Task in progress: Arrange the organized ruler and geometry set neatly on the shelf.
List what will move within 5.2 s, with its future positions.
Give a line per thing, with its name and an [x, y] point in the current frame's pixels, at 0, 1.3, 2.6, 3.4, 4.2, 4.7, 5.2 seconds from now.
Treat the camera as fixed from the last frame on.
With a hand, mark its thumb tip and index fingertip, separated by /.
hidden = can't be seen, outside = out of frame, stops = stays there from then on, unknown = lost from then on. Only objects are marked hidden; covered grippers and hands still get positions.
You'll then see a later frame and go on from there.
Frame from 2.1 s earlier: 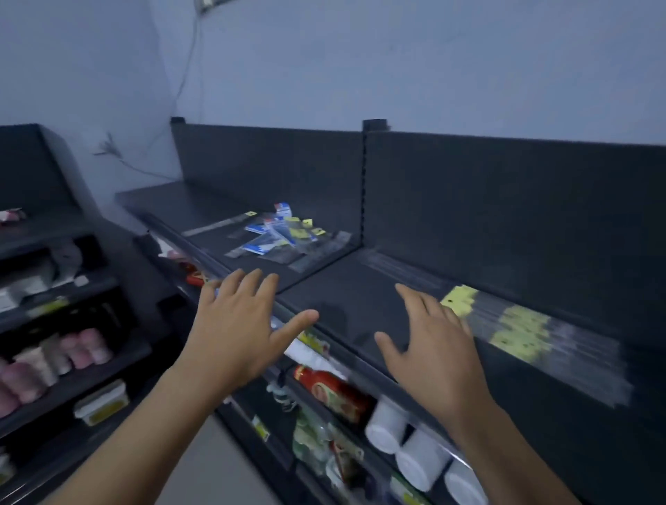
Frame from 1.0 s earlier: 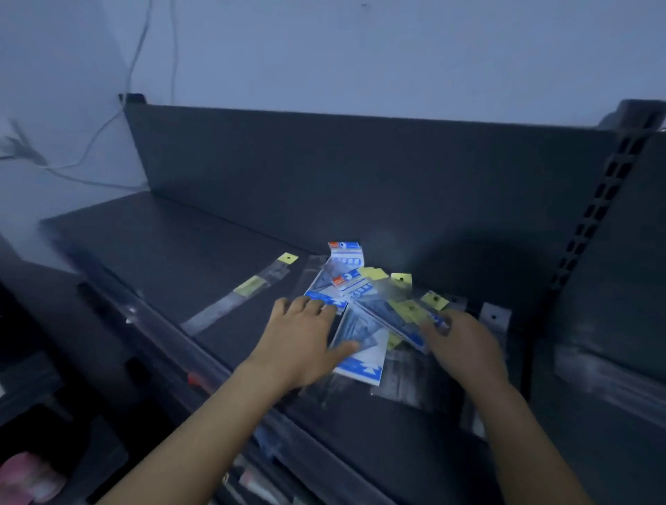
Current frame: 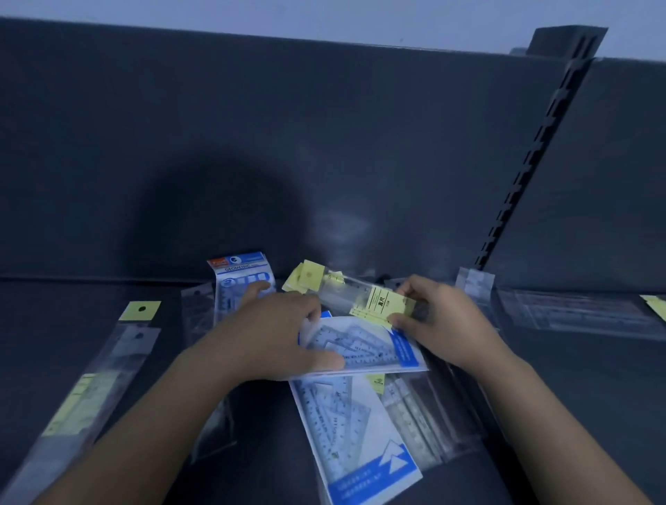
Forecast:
yellow-label ruler in clear sleeve: [379, 303] [543, 362] outside hidden hidden hidden hidden
blue and white geometry set pack: [349, 346] [359, 323] outside outside outside hidden hidden
left hand: [344, 357]/[315, 327] [357, 315]/[354, 312] outside outside outside outside outside
right hand: [390, 317]/[396, 302] [567, 369]/[568, 371] outside outside outside outside outside

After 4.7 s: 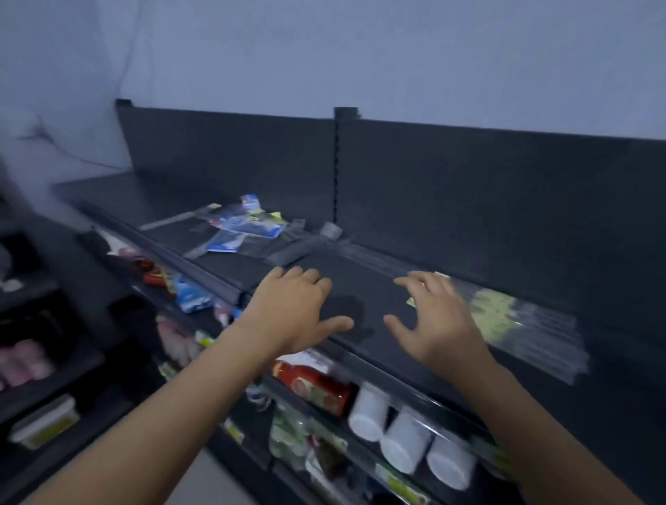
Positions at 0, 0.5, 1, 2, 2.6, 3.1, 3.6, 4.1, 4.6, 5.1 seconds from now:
long yellow-label ruler in clear sleeve: [180, 217] [180, 217] [178, 220] [202, 215] [188, 212] stops
plain clear ruler in sleeve: hidden hidden [203, 214] [203, 214] [236, 214] [233, 230] [228, 220] [282, 213] [354, 251] [361, 251]
blue and white geometry set pack: [248, 226] [248, 226] [248, 226] [248, 226] [248, 226] [248, 236] [244, 226] [281, 250] [339, 300] [382, 296]
left hand: [355, 318]/[328, 285] [186, 261]/[175, 247] [177, 218]/[174, 212] [209, 190]/[205, 198] [227, 201]/[237, 194] [223, 224]/[231, 214] [229, 208]/[229, 211] [286, 214]/[287, 214] [351, 256]/[353, 259] [395, 261]/[399, 259]
right hand: [386, 313]/[395, 277] [208, 254]/[220, 239] [199, 221]/[211, 214] [236, 225]/[249, 215] [249, 232]/[254, 223] [246, 229]/[257, 228] [248, 224]/[253, 224] [292, 246]/[289, 244] [349, 291]/[351, 287] [390, 289]/[395, 284]

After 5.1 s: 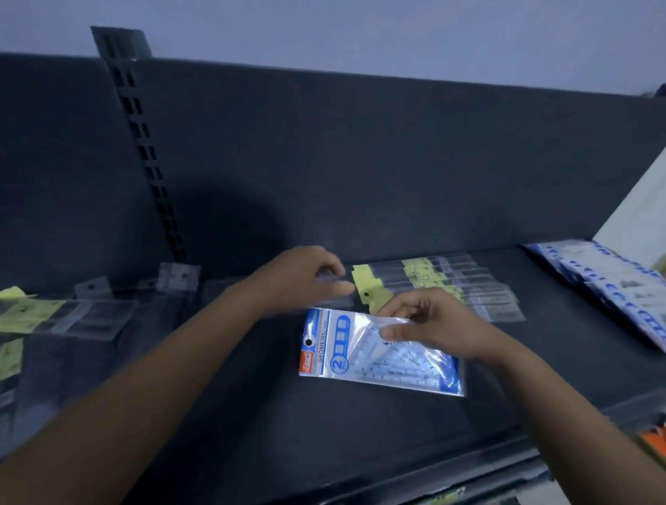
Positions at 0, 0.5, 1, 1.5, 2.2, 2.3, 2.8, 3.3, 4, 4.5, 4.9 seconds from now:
blue and white geometry set pack: [381, 352] [552, 323] [656, 336] [643, 330] hidden hidden hidden hidden hidden hidden hidden
blue and white geometry set pack: outside outside outside outside outside outside outside outside outside outside [226, 402]
plain clear ruler in sleeve: hidden hidden hidden hidden hidden hidden hidden hidden [20, 423] [165, 426] [359, 363]
left hand: [354, 290]/[345, 282] [559, 303]/[551, 305] outside/[663, 318] outside/[654, 308] [512, 391]/[426, 349] [406, 453]/[305, 411] outside outside outside outside [242, 394]/[235, 392]
right hand: [380, 335]/[378, 324] [612, 327]/[633, 328] outside outside [518, 367]/[502, 344] [439, 397]/[430, 380] [68, 465]/[55, 410] [1, 380]/[47, 365] [18, 395]/[6, 399] [153, 397]/[146, 397] [355, 357]/[352, 358]

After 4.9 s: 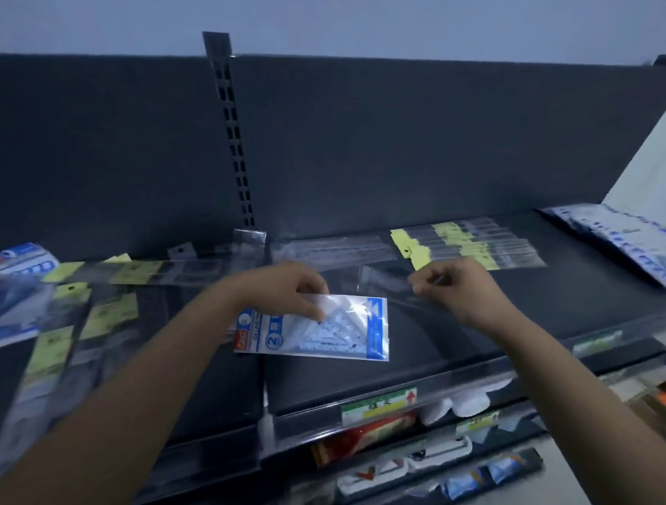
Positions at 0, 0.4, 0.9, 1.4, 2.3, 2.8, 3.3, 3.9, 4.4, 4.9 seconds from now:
blue and white geometry set pack: [312, 326] [359, 335] [359, 335] [361, 320] outside outside stops
plain clear ruler in sleeve: [416, 292] [356, 267] [336, 264] [362, 258] hidden hidden hidden hidden hidden hidden
yellow-label ruler in clear sleeve: [47, 356] [47, 356] [47, 356] [47, 356] [47, 356] [47, 356] [47, 356] [47, 356] [47, 356] [66, 354]
yellow-label ruler in clear sleeve: [102, 321] [102, 321] [102, 321] [102, 321] [102, 321] [102, 321] [102, 321] [102, 321] [102, 321] [124, 314]
left hand: [328, 316]/[321, 316] [349, 261]/[343, 250] [336, 256]/[333, 247] [362, 275]/[361, 268] outside outside/[645, 224] [592, 268]/[511, 236] [107, 461]/outside [44, 348]/[15, 345] [57, 358]/[89, 296]
right hand: [413, 286]/[411, 287] [368, 264]/[368, 265] [354, 297]/[350, 279] [377, 305]/[375, 296] outside outside [604, 258]/[586, 213] [188, 401]/[190, 331] [65, 336]/[101, 319] [111, 343]/[130, 297]

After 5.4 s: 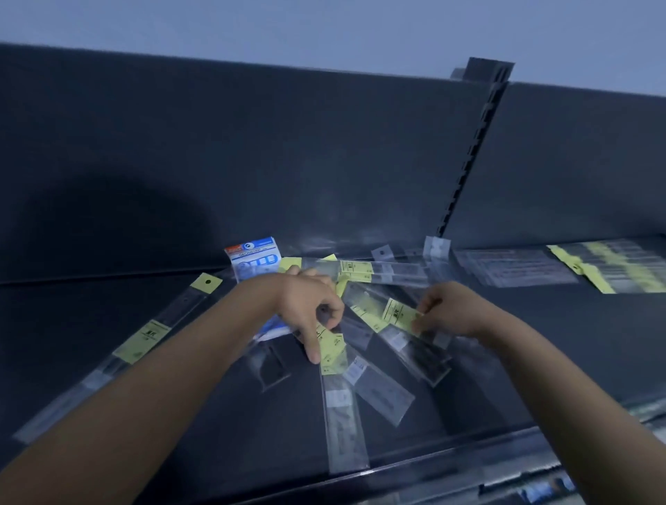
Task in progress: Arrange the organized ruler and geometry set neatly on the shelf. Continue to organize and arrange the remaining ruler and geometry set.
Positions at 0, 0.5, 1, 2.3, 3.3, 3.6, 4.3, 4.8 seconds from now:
yellow-label ruler in clear sleeve: [335, 349] [399, 262] [601, 281] [651, 283] hidden hidden hidden hidden
yellow-label ruler in clear sleeve: [402, 317] [493, 321] outside outside hidden hidden hidden hidden
plain clear ruler in sleeve: hidden hidden hidden hidden [341, 387] [304, 364] [246, 330] [290, 315]
yellow-label ruler in clear sleeve: [336, 370] [336, 370] [336, 370] [336, 370] [336, 370] [336, 370] [367, 350] [372, 343]
left hand: [323, 361]/[327, 327] [406, 266]/[401, 269] [600, 268]/[600, 277] [652, 287]/[645, 275] [444, 413]/[375, 379] [327, 346]/[291, 325] [260, 323]/[252, 306] [301, 311]/[304, 300]
right hand: [414, 329]/[421, 324] [514, 320]/[505, 318] outside outside [484, 383]/[458, 341] [380, 341]/[365, 314] [331, 338]/[354, 317] [355, 329]/[368, 328]

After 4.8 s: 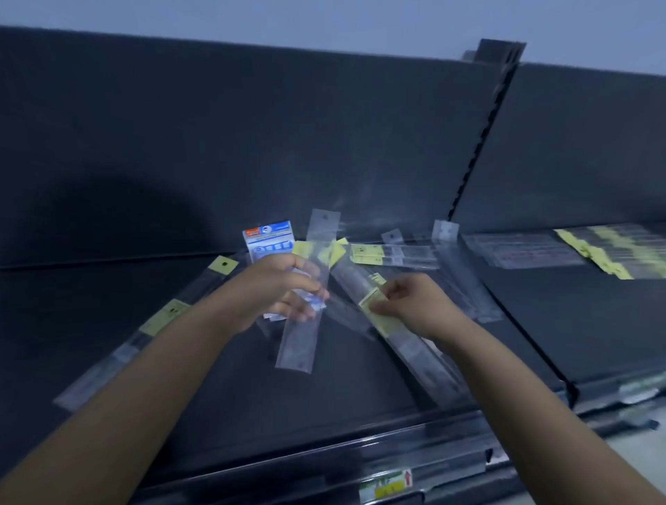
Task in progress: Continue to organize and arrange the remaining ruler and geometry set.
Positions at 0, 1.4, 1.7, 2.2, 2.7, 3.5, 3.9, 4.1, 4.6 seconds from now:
plain clear ruler in sleeve: [309, 292] [561, 260] [534, 266] [509, 268] [509, 268] hidden hidden hidden hidden
yellow-label ruler in clear sleeve: [387, 318] [650, 276] [624, 262] outside outside hidden hidden hidden hidden
yellow-label ruler in clear sleeve: [366, 254] [366, 254] [366, 254] [366, 254] [366, 254] [366, 254] [366, 254] [366, 254] [355, 274]
plain clear ruler in sleeve: [465, 273] [465, 273] [465, 273] [465, 273] [465, 273] [465, 273] [465, 273] [457, 263] [447, 292]
left hand: [319, 288]/[320, 278] [541, 256]/[536, 244] [510, 258]/[517, 256] [659, 252]/[644, 240] [655, 274]/[647, 254] [570, 319]/[524, 283] [456, 302]/[424, 282] [412, 270]/[398, 258] [372, 277]/[375, 267]
right hand: [370, 306]/[383, 305] [617, 260]/[623, 260] [595, 258]/[599, 244] outside outside [620, 306]/[578, 275] [477, 291]/[472, 295] [464, 285]/[464, 297] [436, 310]/[438, 281]

